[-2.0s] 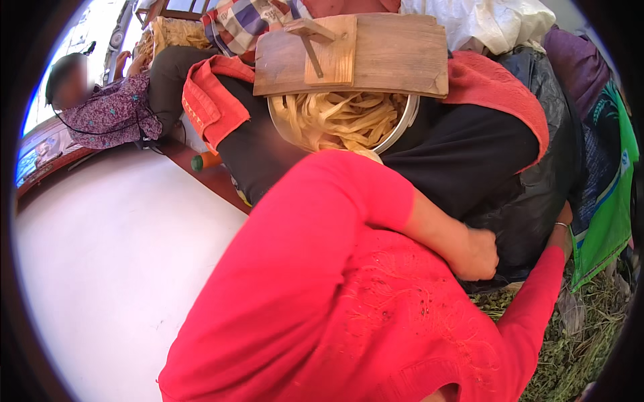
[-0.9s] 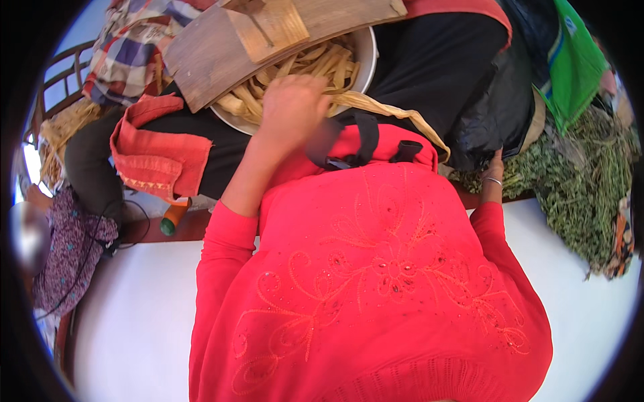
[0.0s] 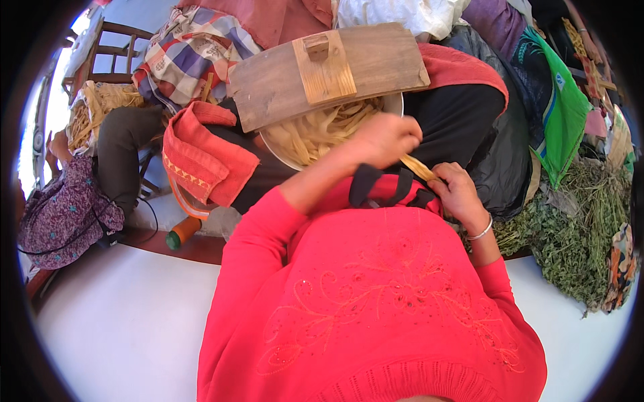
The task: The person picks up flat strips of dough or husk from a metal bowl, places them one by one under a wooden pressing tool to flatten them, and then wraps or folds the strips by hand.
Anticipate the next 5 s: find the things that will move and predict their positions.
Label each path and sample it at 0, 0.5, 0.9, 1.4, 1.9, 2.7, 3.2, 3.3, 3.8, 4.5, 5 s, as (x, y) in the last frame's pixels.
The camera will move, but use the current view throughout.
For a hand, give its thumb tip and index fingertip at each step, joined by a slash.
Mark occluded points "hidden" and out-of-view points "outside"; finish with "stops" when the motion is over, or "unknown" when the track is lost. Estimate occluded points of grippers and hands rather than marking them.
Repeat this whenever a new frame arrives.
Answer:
long pale yellow strip: (416, 167) (344, 159) (311, 140) (358, 127) (318, 188) (345, 91) (354, 100) (356, 100) (350, 110) (330, 119) (330, 104)
left hand: (412, 143)/(415, 138) (342, 138)/(337, 129) (356, 134)/(353, 128) (330, 133)/(337, 127) (384, 112)/(381, 126) (362, 107)/(374, 84) (361, 115)/(365, 115) (353, 113)/(355, 109) (361, 117)/(359, 99) (330, 130)/(326, 126) (331, 102)/(334, 106)
right hand: (434, 183)/(435, 173) (418, 148)/(429, 151) (392, 135)/(395, 133) (389, 134)/(391, 132) (387, 107)/(392, 102) (355, 81)/(346, 67) (367, 94)/(363, 86) (364, 104)/(368, 104) (356, 111)/(348, 112) (381, 86)/(379, 67) (353, 94)/(351, 98)

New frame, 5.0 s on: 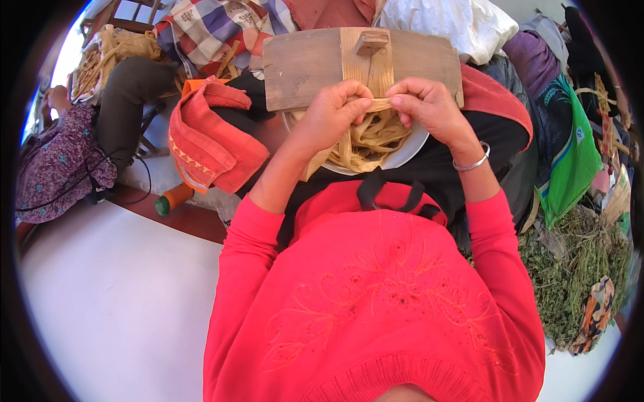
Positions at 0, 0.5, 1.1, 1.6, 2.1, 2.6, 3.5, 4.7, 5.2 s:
long pale yellow strip: (376, 105) (365, 79) (361, 140) (415, 105) (398, 128) (400, 111) (380, 126) (341, 74) (376, 133)
left hand: (369, 100)/(370, 105) (353, 70)/(352, 74) (373, 115)/(372, 123) (421, 122)/(427, 112) (391, 135)/(395, 120) (397, 108)/(390, 108) (370, 133)/(365, 133) (333, 71)/(328, 73) (375, 112)/(378, 121)
right hand: (394, 99)/(389, 101) (384, 79)/(382, 75) (393, 112)/(405, 119) (415, 98)/(411, 84) (396, 122)/(382, 131) (403, 117)/(403, 113) (404, 131)/(408, 140) (393, 90)/(395, 78) (392, 125)/(407, 134)

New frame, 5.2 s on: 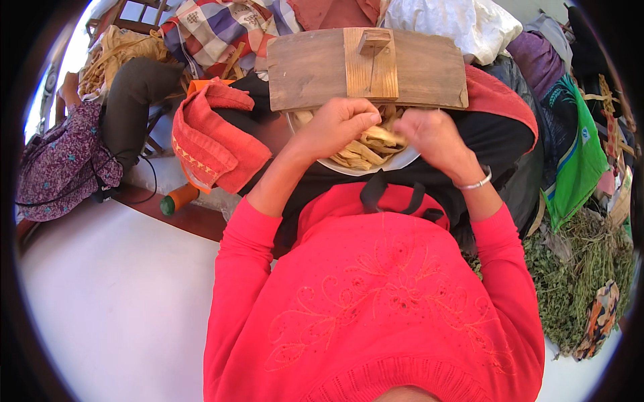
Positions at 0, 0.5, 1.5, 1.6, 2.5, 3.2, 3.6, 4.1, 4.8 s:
long pale yellow strip: (378, 134) (416, 100) (401, 116) (404, 115) (386, 117) (385, 101) (369, 84) (342, 84) (381, 141)
left hand: (377, 113)/(380, 122) (418, 119)/(425, 114) (402, 118)/(398, 115) (399, 110)/(401, 110) (386, 120)/(381, 111) (373, 102)/(374, 101) (354, 83)/(357, 79) (335, 80)/(332, 82) (383, 99)/(387, 110)
right hand: (395, 126)/(409, 135) (417, 102)/(411, 82) (403, 122)/(400, 118) (405, 123)/(403, 118) (400, 108)/(393, 100) (411, 95)/(404, 92) (397, 78)/(394, 77) (398, 88)/(399, 83) (401, 152)/(407, 160)

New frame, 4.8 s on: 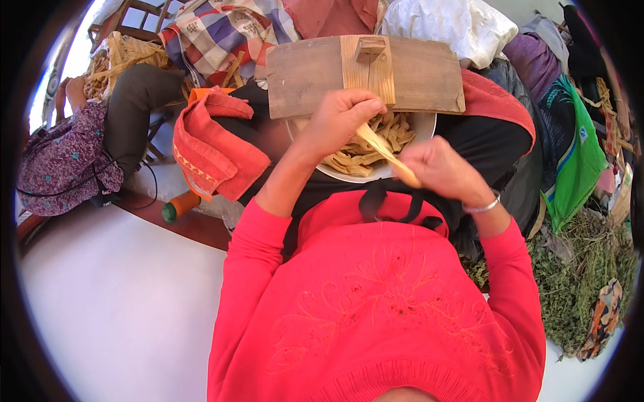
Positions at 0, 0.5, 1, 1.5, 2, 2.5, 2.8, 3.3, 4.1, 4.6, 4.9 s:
long pale yellow strip: (380, 147) (413, 107) (405, 131) (398, 127) (400, 123) (406, 156) (407, 161) (412, 126) (425, 138) (392, 147) (399, 142)
left hand: (382, 106)/(386, 117) (414, 127)/(415, 127) (396, 138)/(403, 119) (394, 125)/(396, 122) (394, 128)/(392, 114) (394, 127)/(390, 121) (386, 128)/(388, 138) (409, 147)/(415, 142) (420, 143)/(417, 134) (376, 157)/(375, 154) (382, 147)/(381, 143)
right hand: (401, 158)/(407, 165) (412, 108)/(409, 95) (402, 128)/(391, 137) (410, 124)/(410, 125) (410, 127)/(397, 123) (419, 142)/(416, 159) (389, 158)/(381, 159) (412, 121)/(411, 118) (421, 143)/(417, 136) (432, 135)/(433, 119) (412, 144)/(417, 150)

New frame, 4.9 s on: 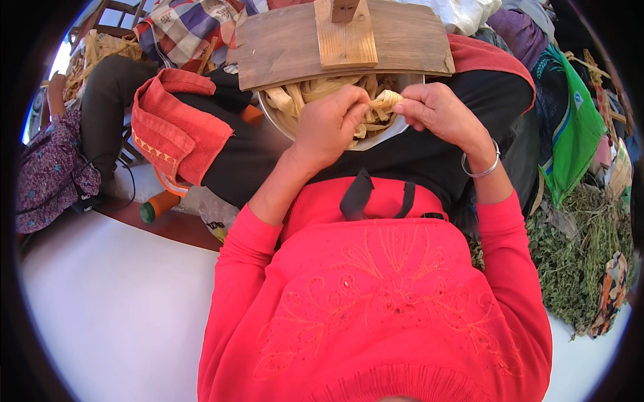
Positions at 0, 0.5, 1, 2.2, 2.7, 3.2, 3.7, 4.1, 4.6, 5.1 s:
long pale yellow strip: (382, 102) (377, 94) (360, 59) (375, 108) (399, 73) (393, 93) (390, 81) (384, 93) (389, 94) (369, 69)
left hand: (363, 108)/(361, 104) (364, 95)/(365, 100) (345, 57)/(349, 58) (364, 75)/(363, 87) (402, 92)/(407, 84) (386, 102)/(390, 84) (374, 87)/(372, 94) (366, 102)/(361, 98) (367, 95)/(362, 94) (356, 65)/(358, 69)
right hand: (397, 102)/(404, 111) (403, 86)/(394, 79) (385, 51)/(378, 52) (394, 108)/(404, 117) (400, 69)/(392, 57) (388, 87)/(375, 95) (400, 75)/(401, 71) (399, 76)/(399, 60) (408, 87)/(405, 77) (391, 66)/(381, 62)

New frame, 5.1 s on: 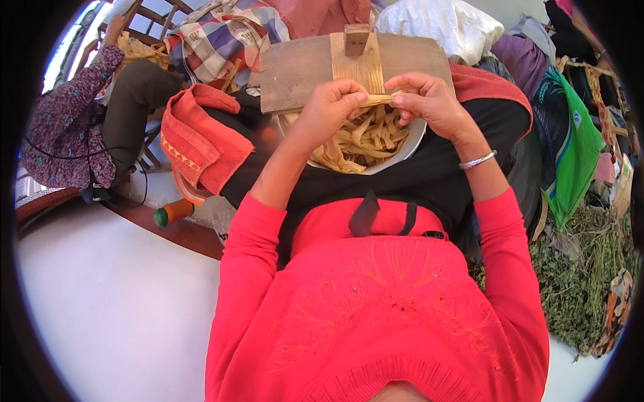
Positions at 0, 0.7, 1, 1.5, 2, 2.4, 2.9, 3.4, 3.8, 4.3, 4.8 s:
long pale yellow strip: (376, 99) (338, 78) (381, 138) (438, 197) (377, 127) (359, 145) (380, 109) (375, 109) (379, 111) (360, 79) (339, 83)
left hand: (365, 95)/(367, 99) (331, 73)/(328, 75) (386, 115)/(391, 127) (407, 151)/(424, 148) (370, 140)/(368, 133) (356, 154)/(359, 132) (372, 109)/(382, 118) (358, 119)/(358, 111) (364, 116)/(362, 112) (344, 80)/(349, 80) (333, 81)/(327, 81)
right hand: (396, 97)/(388, 93) (389, 76)/(389, 72) (390, 93)/(400, 98) (411, 202)/(395, 179) (375, 130)/(385, 135) (357, 144)/(347, 152) (388, 101)/(386, 100) (390, 109)/(391, 112) (408, 98)/(408, 93) (382, 76)/(378, 76) (382, 79)/(384, 81)

